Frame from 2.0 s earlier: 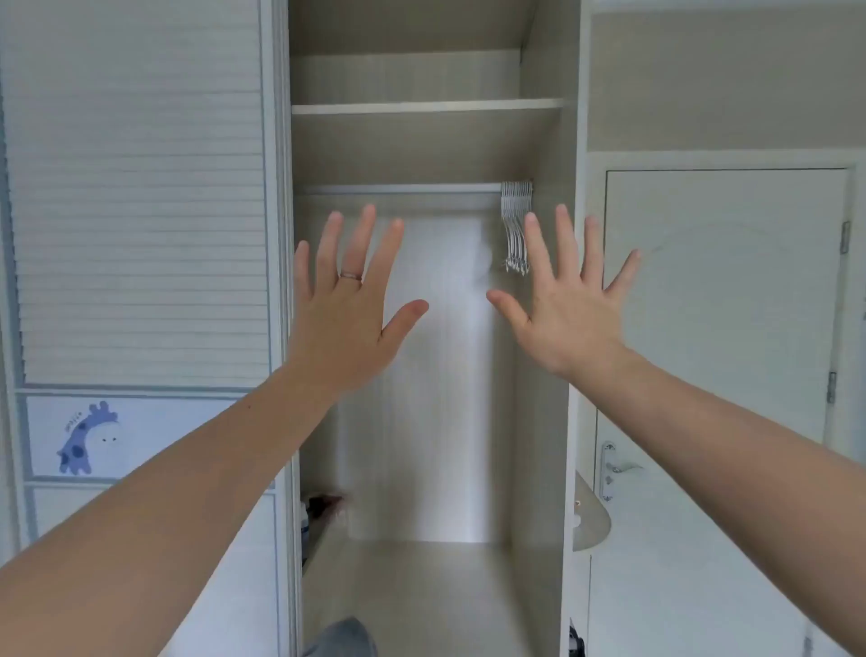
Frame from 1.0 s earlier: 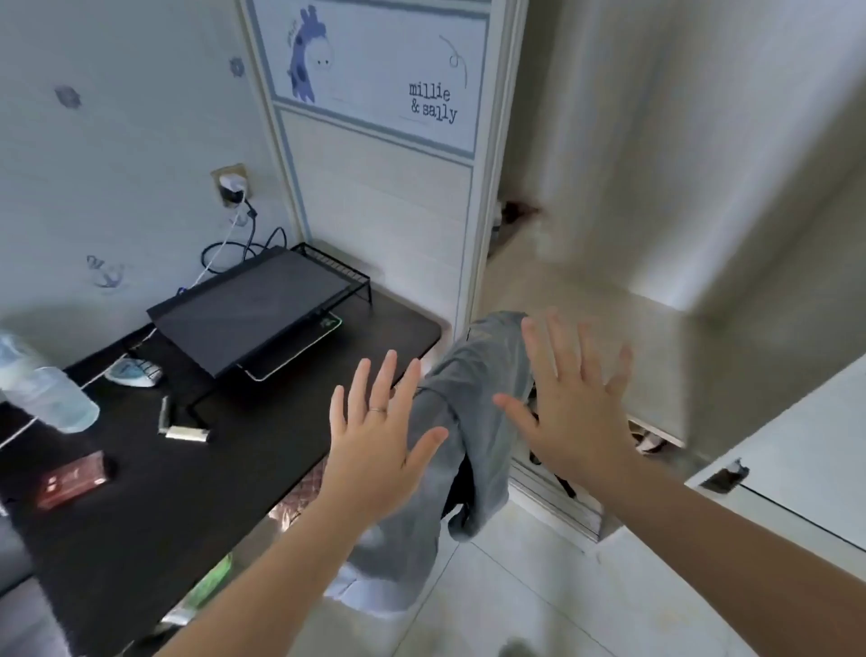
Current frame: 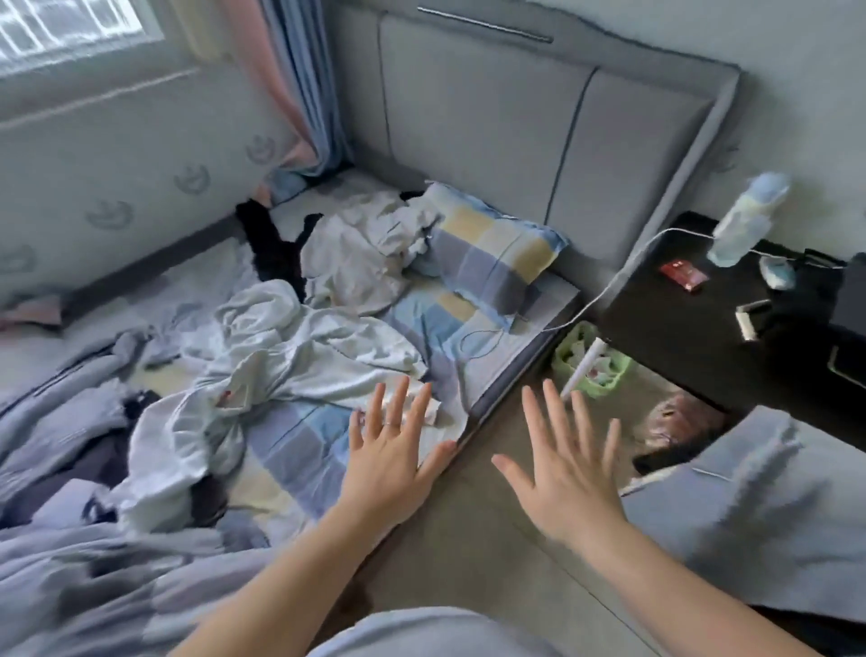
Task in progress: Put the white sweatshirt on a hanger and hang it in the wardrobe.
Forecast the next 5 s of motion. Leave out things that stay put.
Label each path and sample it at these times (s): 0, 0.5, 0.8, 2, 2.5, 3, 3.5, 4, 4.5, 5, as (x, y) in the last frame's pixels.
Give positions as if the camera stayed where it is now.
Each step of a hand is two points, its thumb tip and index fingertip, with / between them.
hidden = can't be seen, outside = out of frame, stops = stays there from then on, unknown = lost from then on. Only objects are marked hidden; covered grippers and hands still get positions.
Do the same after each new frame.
white sweatshirt with red label: (237, 400) (237, 400) (237, 400) (311, 388) (283, 343) (308, 283) (349, 222) (340, 266) (354, 303) (359, 253)
left hand: (448, 439)/(426, 383) (238, 458)/(221, 430) (275, 442)/(259, 430) (372, 420)/(350, 417) (337, 328)/(340, 322) (339, 231)/(338, 209) (329, 139)/(339, 158) (290, 101)/(305, 95) (345, 179)/(328, 176) (411, 187)/(374, 186)
right hand: (501, 452)/(536, 387) (312, 430)/(329, 378) (335, 398)/(343, 358) (409, 394)/(399, 391) (360, 292)/(344, 279) (358, 133)/(340, 110) (361, 43)/(345, 61) (352, 237)/(348, 238) (375, 195)/(374, 205) (363, 105)/(355, 118)

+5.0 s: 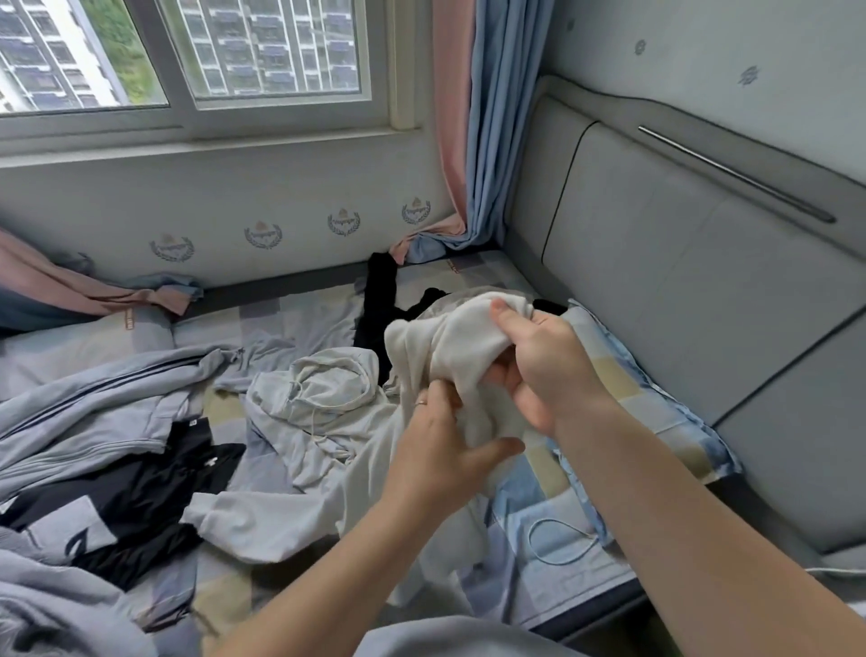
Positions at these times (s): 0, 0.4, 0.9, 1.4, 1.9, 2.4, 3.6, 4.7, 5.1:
white sweatshirt with red label: (426, 440) (445, 415) (416, 489) (430, 462) (503, 458) (500, 513) (525, 497) (444, 477) (469, 493)
left hand: (520, 442)/(468, 405) (430, 371)/(431, 391) (398, 316)/(428, 318) (365, 321)/(386, 323) (511, 512)/(496, 510) (488, 434)/(491, 413) (506, 495)/(500, 459) (414, 368)/(429, 364) (398, 396)/(407, 394)
right hand: (493, 303)/(475, 314) (526, 267)/(499, 279) (439, 452)/(439, 421) (508, 392)/(510, 408) (560, 287)/(551, 295) (557, 391)/(552, 365) (560, 377)/(545, 378) (426, 509)/(452, 446) (551, 486)/(523, 484)

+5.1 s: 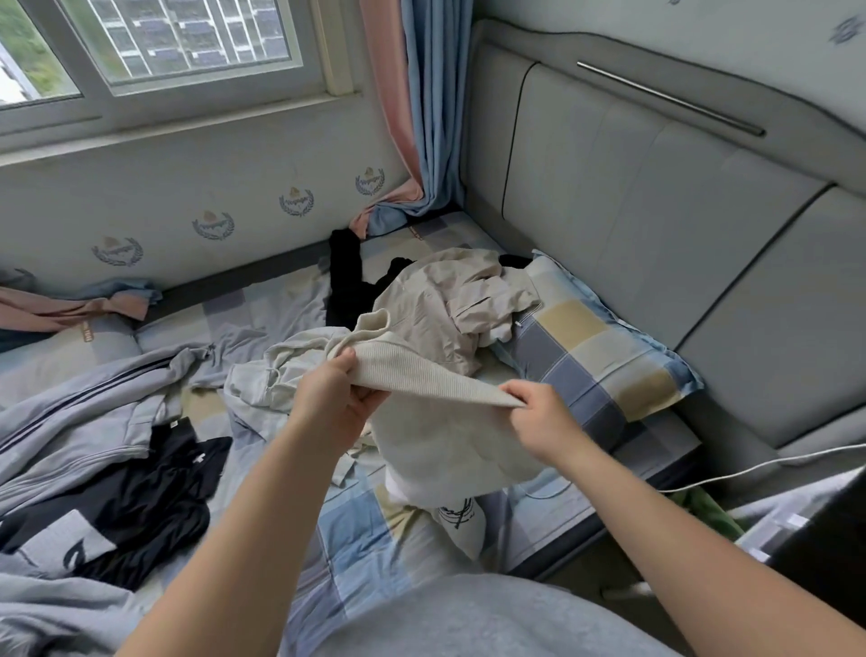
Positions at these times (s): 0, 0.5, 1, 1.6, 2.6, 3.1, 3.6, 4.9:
white sweatshirt with red label: (440, 433) (485, 456) (452, 411) (378, 414) (498, 436) (418, 431) (378, 426) (466, 438)
left hand: (359, 354)/(368, 350) (497, 434)/(477, 369) (411, 357)/(404, 368) (378, 221)/(349, 262) (482, 393)/(471, 392) (381, 305)/(393, 337) (341, 260)/(364, 288) (414, 407)/(414, 413)
right hand: (516, 416)/(490, 418) (505, 324)/(498, 356) (553, 299)/(537, 308) (379, 399)/(386, 369) (503, 290)/(486, 312) (510, 297)/(512, 287) (383, 429)/(400, 393) (520, 325)/(503, 311)

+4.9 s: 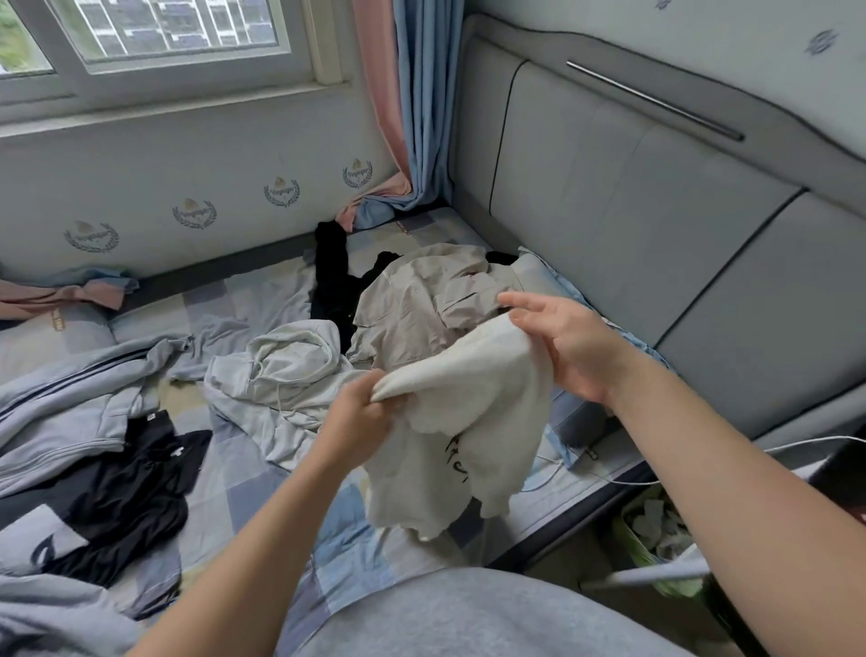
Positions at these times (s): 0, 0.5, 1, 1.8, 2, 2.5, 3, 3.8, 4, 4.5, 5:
white sweatshirt with red label: (453, 427) (394, 431) (431, 459) (427, 425) (419, 439) (401, 427) (461, 490) (379, 504) (387, 519) outside outside
left hand: (402, 397)/(402, 403) (380, 339)/(391, 365) (426, 383)/(415, 377) (399, 390)/(400, 420) (360, 331)/(375, 345) (311, 302)/(328, 313) (465, 435)/(457, 395) (340, 403)/(322, 407) (300, 448)/(305, 445) (228, 552)/(225, 564) outside
right hand: (509, 315)/(492, 303) (430, 382)/(429, 320) (468, 353)/(445, 351) (482, 299)/(473, 293) (453, 341)/(447, 340) (474, 402)/(470, 415) (430, 378)/(438, 391) (499, 428)/(480, 429) (479, 418)/(467, 431) outside unknown

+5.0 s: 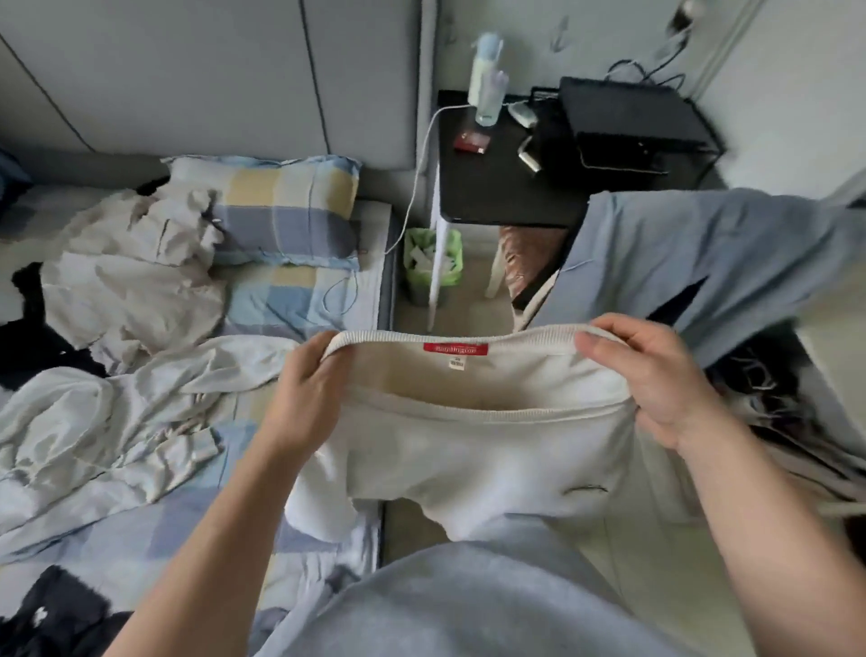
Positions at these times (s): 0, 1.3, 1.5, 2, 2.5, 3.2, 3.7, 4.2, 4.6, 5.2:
white sweatshirt with red label: (467, 447) outside outside outside outside outside outside outside outside (766, 439)
left hand: (350, 343)/(356, 365) outside outside unknown
right hand: (575, 340)/(573, 349) outside unknown

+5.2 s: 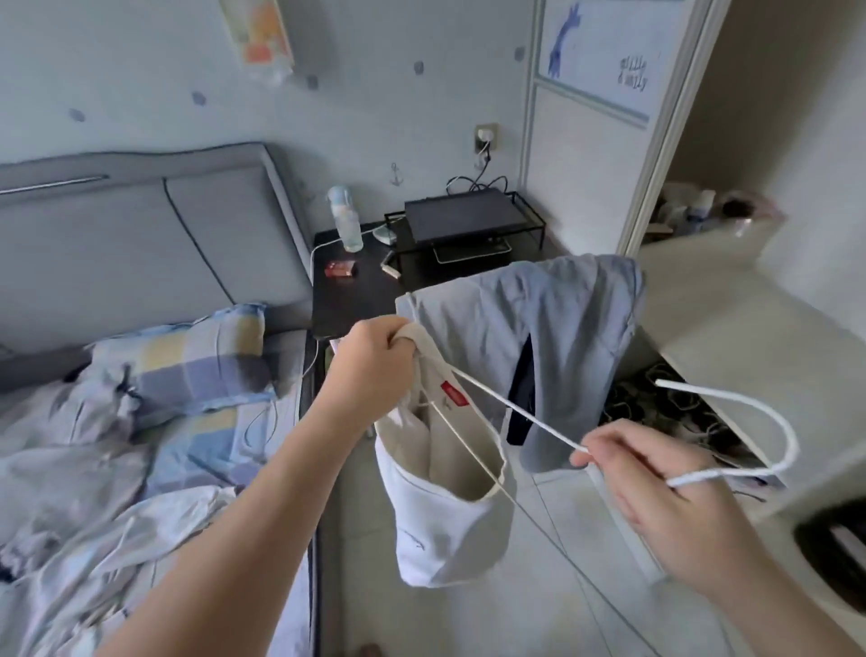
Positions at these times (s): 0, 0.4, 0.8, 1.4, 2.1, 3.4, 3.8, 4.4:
white sweatshirt with red label: (447, 494) (432, 537) (445, 590) (466, 581) (464, 600) (466, 564) (491, 576) (592, 576)
white wire hanger: (575, 494) (511, 516) (530, 554) (575, 513) (501, 459) (466, 483) (520, 514) (641, 513)
left hand: (396, 342)/(414, 358) (458, 405)/(476, 431) (507, 483)/(492, 485) (489, 506)/(478, 465) (485, 444)/(467, 486) (446, 447)/(429, 486) (515, 482)/(482, 507) (440, 433)/(458, 439)
right hand: (600, 446)/(573, 455) (495, 451)/(489, 482) (526, 464)/(530, 505) (621, 479)/(612, 509) (600, 514)/(586, 507) (609, 540)/(611, 533) (579, 500)/(597, 520) (653, 473)/(654, 496)

